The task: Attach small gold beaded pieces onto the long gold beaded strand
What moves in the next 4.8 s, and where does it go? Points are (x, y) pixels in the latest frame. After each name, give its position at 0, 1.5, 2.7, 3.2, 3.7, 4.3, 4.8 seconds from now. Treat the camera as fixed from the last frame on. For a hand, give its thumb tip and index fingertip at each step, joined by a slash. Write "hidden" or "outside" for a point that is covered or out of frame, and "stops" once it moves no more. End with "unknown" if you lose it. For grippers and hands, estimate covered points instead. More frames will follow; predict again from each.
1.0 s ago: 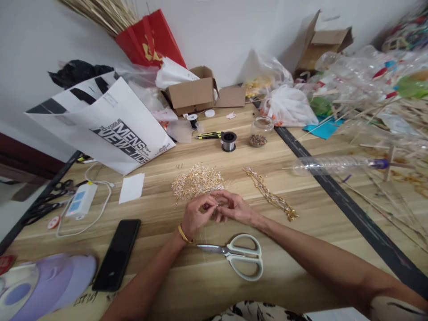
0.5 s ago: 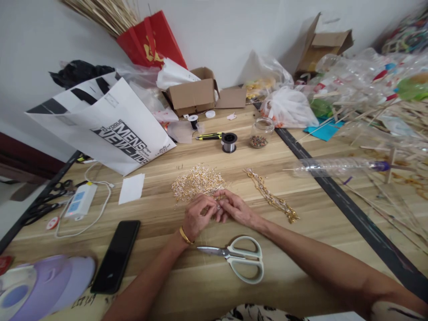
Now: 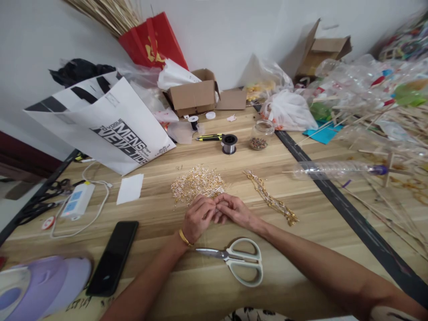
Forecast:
left hand: (216, 208)/(216, 212) (214, 207)/(216, 212) (214, 203)/(213, 204) (210, 197)/(208, 201) (215, 202)/(211, 203) (217, 211)/(215, 209) (218, 213)/(214, 212)

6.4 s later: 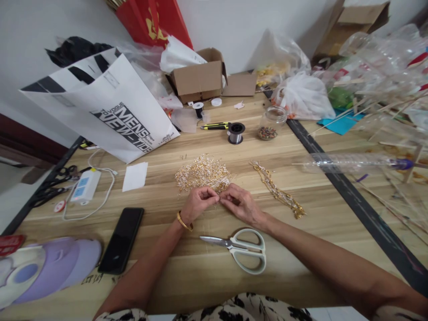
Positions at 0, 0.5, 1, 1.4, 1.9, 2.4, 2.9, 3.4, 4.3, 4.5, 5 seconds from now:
left hand: (221, 199)/(219, 201) (222, 199)/(219, 200) (222, 198)/(220, 199) (222, 198)/(219, 199) (221, 198)/(219, 199) (222, 199)/(220, 190) (220, 198)/(224, 198) (220, 197)/(224, 196) (220, 197)/(224, 197) stops

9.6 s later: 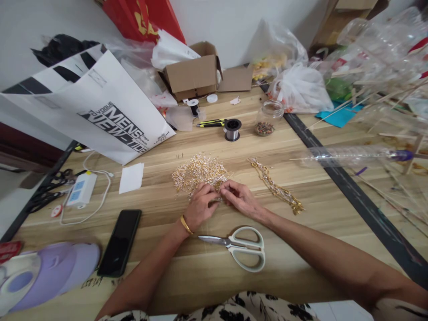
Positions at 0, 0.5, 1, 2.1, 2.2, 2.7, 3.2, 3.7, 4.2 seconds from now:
left hand: (220, 201)/(223, 199) (219, 196)/(218, 200) (220, 200)/(218, 202) (217, 198)/(218, 199) (216, 197)/(217, 199) (216, 196)/(215, 199) stops
right hand: (221, 191)/(222, 195) (229, 182)/(226, 184) (220, 202)/(207, 195) (221, 195)/(221, 197) (220, 195)/(222, 197) (220, 195)/(221, 197) (219, 195)/(221, 197) (220, 197)/(220, 192) (218, 199)/(218, 198)

